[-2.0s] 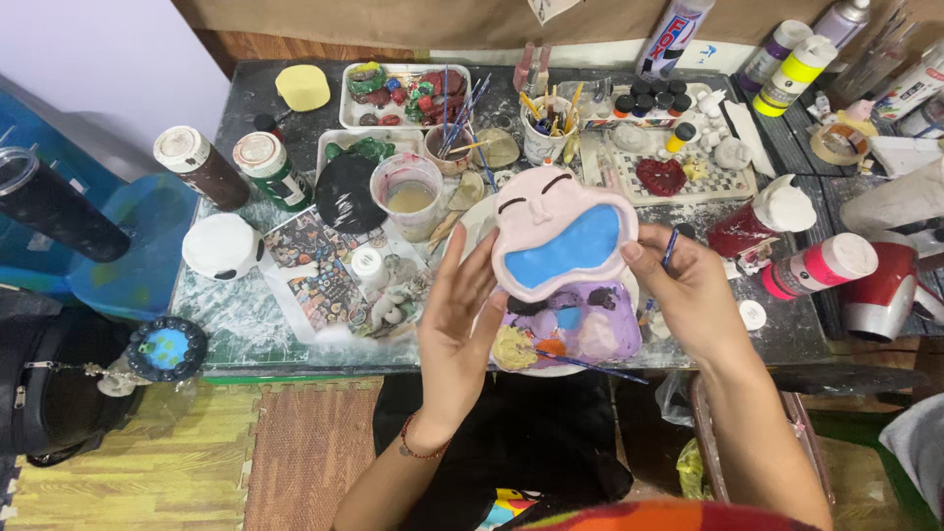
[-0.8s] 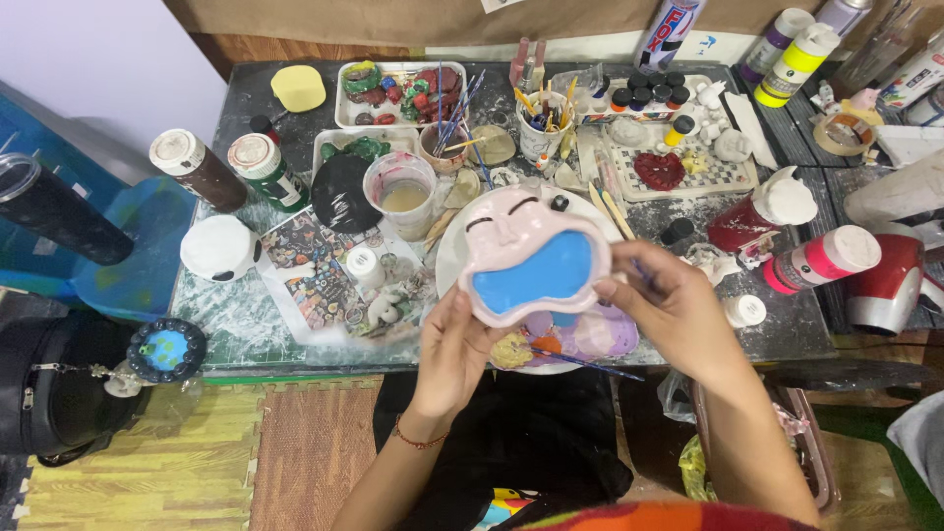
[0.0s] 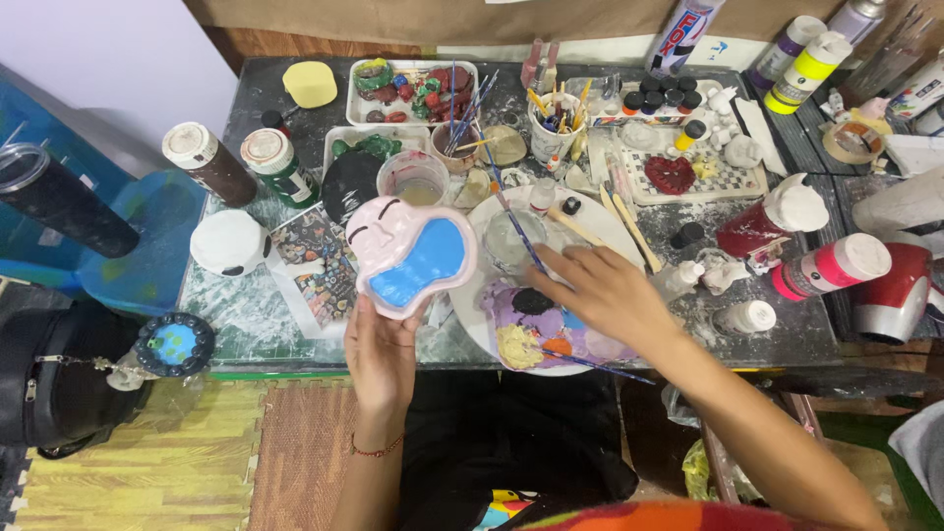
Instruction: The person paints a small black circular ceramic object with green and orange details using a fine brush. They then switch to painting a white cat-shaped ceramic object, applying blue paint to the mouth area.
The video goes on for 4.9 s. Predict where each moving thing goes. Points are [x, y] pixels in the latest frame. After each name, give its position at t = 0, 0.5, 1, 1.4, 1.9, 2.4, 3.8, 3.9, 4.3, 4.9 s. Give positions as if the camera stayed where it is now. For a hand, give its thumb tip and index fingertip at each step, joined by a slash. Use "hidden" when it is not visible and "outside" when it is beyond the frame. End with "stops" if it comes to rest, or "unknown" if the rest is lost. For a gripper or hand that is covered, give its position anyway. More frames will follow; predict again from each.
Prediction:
pink ceramic face dish with blue mouth: [411, 257] [419, 259] [424, 260] [432, 263] [432, 265] [450, 265] [523, 290] [540, 285] [563, 261] [563, 266]
blue-handled paintbrush: [515, 223] [528, 237] stops
small black bottle cap: [571, 205] [571, 205] [573, 203] [552, 181] [548, 190] stops
small white paint bottle: [742, 317] [742, 317] [742, 317] [742, 317] [742, 317] [742, 317] [763, 322] [765, 329] [657, 411] [561, 381]
white bottle cap: [760, 316] [760, 316] [760, 316] [760, 316] [760, 316] [760, 316] [770, 320] [771, 326] [707, 431] [585, 412]
left hand: [361, 299]/[391, 270] [368, 299]/[395, 267] [370, 301]/[401, 275] [380, 300]/[409, 271] [382, 303]/[410, 273] [395, 300]/[421, 274] [468, 300]/[499, 279] [484, 299]/[514, 278] [508, 296]/[540, 268] [506, 303]/[538, 312]
right hand: [568, 288]/[531, 266] [586, 252]/[561, 223] [573, 212]/[574, 193] [554, 193]/[548, 168] [548, 206]/[544, 180] [530, 216]/[547, 185] [751, 327]/[797, 308] [755, 328]/[786, 313] [682, 431]/[721, 399] [552, 415]/[608, 386]

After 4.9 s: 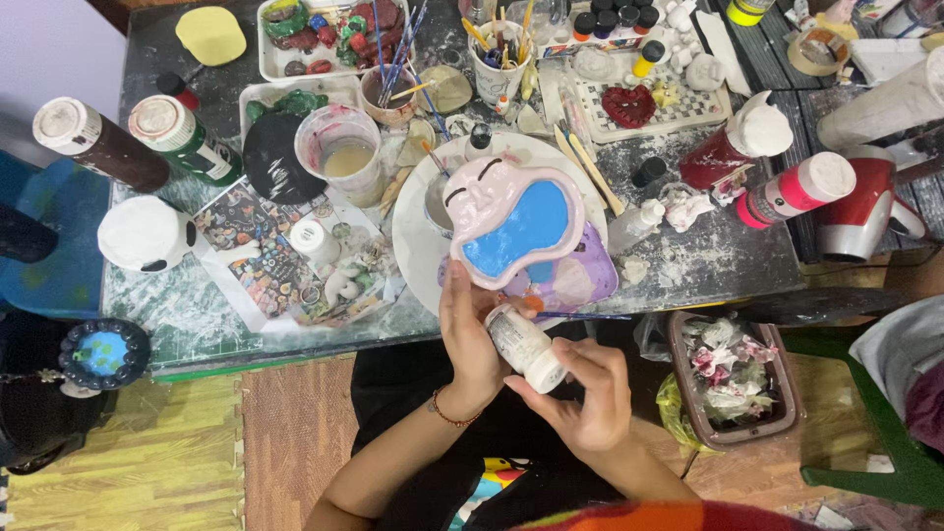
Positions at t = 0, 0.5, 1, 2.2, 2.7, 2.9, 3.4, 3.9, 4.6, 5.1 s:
pink ceramic face dish with blue mouth: [512, 220] [493, 202] [491, 200] [567, 206] [508, 195] [444, 192] [443, 214] [529, 237] [486, 287] [342, 304]
small white paint bottle: [519, 342] [512, 333] [507, 329] [533, 338] [646, 301] [653, 209] [569, 150] [561, 152] stops
white bottle cap: [546, 372] [535, 361] [639, 356] [676, 266] stops
left hand: [453, 267]/[490, 272] [442, 252]/[474, 228] [436, 248]/[469, 237] [494, 241]/[532, 244] [446, 236]/[480, 204] [392, 247]/[411, 200] [375, 262]/[408, 225] [451, 267]/[483, 231] [453, 334]/[485, 212] [249, 324]/[373, 233]
right hand: [512, 379]/[564, 345] [515, 406]/[537, 361] [615, 371]/[628, 320] [548, 356]/[566, 316] [614, 315]/[665, 269] [631, 231]/[665, 187] [556, 169]/[588, 121] [617, 258]/[571, 228] [478, 372]/[503, 311] [505, 266]/[531, 208]

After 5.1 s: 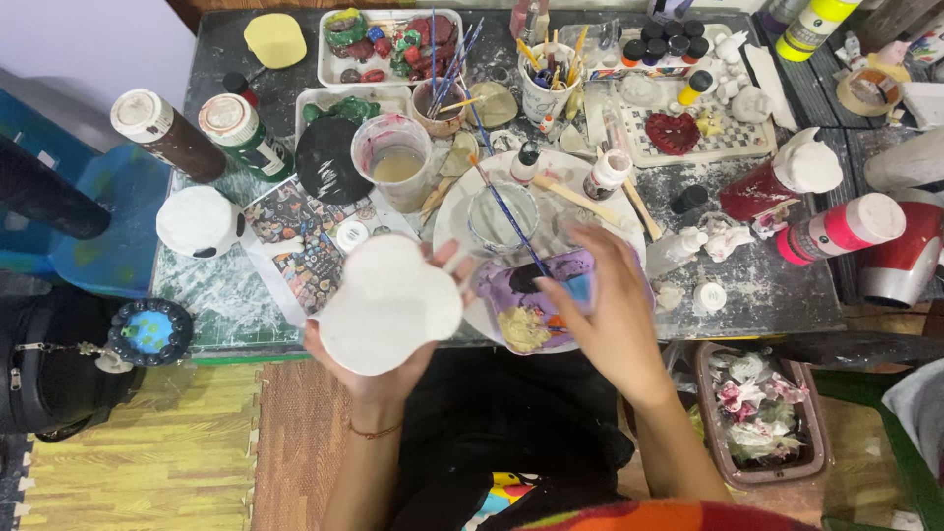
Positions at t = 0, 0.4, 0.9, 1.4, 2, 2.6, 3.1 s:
pink ceramic face dish with blue mouth: [388, 305] [386, 300] [398, 272] [422, 276] [413, 266] [447, 258] [438, 243]
blue-handled paintbrush: [510, 218] [480, 207] [687, 196] [681, 135] [664, 154] [570, 399] [552, 386]
small white paint bottle: [606, 174] [606, 174] [606, 174] [606, 174] [609, 178] [504, 333] [491, 319]
left hand: [304, 317]/[421, 240] [295, 308]/[416, 241] [315, 280]/[418, 216] [333, 287]/[437, 210] [332, 282]/[425, 204] [368, 285]/[447, 214] [366, 268]/[461, 200]
right hand: [545, 282]/[576, 228] [516, 255]/[535, 234] [722, 201]/[722, 202] [699, 122]/[697, 134] [601, 182]/[643, 159] [493, 371]/[541, 345] [524, 386]/[541, 363]

